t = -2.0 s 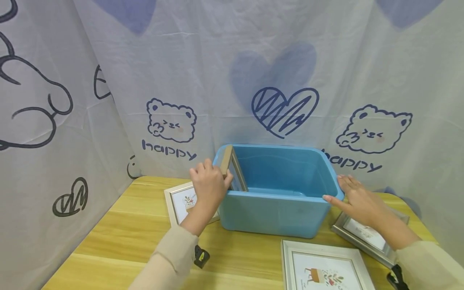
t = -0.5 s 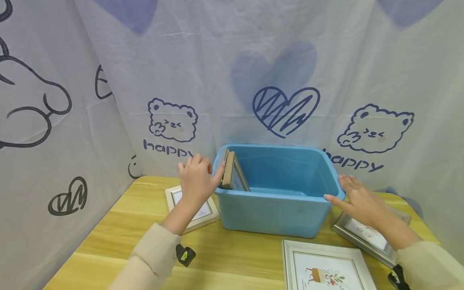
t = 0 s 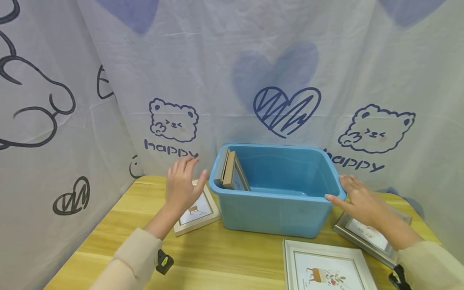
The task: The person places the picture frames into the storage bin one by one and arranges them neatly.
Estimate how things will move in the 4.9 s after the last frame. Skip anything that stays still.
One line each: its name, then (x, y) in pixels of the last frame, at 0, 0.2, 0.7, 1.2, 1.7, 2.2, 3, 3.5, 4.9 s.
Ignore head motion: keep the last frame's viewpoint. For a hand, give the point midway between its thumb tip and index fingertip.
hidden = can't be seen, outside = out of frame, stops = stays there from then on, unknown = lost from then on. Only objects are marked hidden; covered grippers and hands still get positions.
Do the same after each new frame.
small cream picture frame: (194, 208) (194, 208) (194, 208) (194, 208) (194, 208) (194, 204) (193, 206) (191, 211) (187, 220)
left hand: (203, 165) (200, 172) (196, 189) (192, 207) (193, 221) (195, 226) (194, 229) (191, 236) (187, 247)

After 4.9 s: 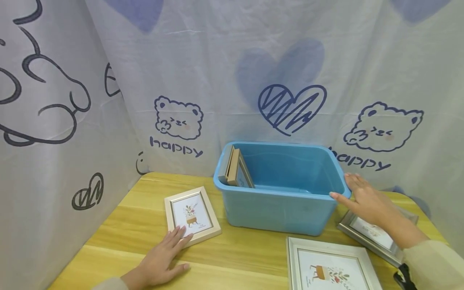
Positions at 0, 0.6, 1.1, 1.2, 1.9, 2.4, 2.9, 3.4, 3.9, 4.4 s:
left hand: (191, 243) (191, 249) (191, 250) (192, 248) (181, 194) (181, 187) (177, 193) (173, 204) stops

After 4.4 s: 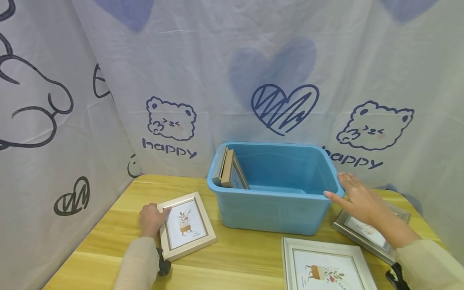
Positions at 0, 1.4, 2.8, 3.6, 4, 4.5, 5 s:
small cream picture frame: (186, 225) (188, 228) (188, 228) (188, 224) (186, 220) (182, 211) (178, 205)
left hand: (164, 206) (164, 210) (163, 207) (161, 196) (161, 193) (162, 188) (168, 186)

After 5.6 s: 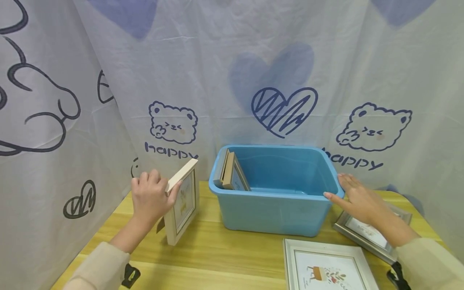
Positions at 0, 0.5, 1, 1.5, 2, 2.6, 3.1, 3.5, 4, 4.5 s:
small cream picture frame: (182, 201) (177, 187) (178, 174) (183, 166) (186, 162) (194, 150) (207, 142) (223, 139) (243, 139) (256, 139)
left hand: (173, 183) (166, 169) (166, 158) (171, 148) (172, 142) (177, 132) (190, 121) (207, 115) (229, 114) (242, 119)

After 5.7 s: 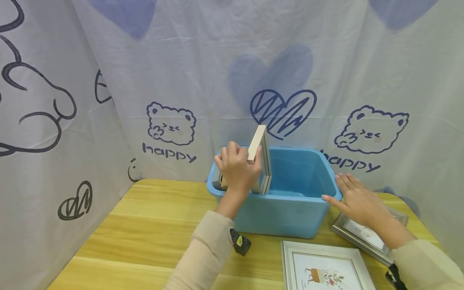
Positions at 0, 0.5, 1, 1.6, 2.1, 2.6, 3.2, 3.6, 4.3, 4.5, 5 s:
small cream picture frame: (261, 165) (258, 170) (253, 171) (243, 173) stops
left hand: (250, 152) (248, 161) (241, 166) (235, 176) (235, 178) (233, 177) (224, 169) (218, 180) stops

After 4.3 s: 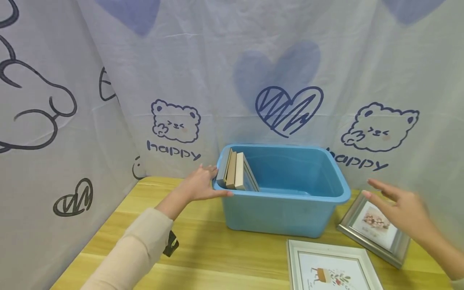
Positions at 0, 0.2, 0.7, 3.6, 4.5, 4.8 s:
large silver-white picture frame: (334, 275) (334, 275) (334, 275) (333, 272) (340, 264) (344, 260)
right hand: (358, 184) (359, 197) (362, 236) (358, 257) (361, 239) (363, 230)

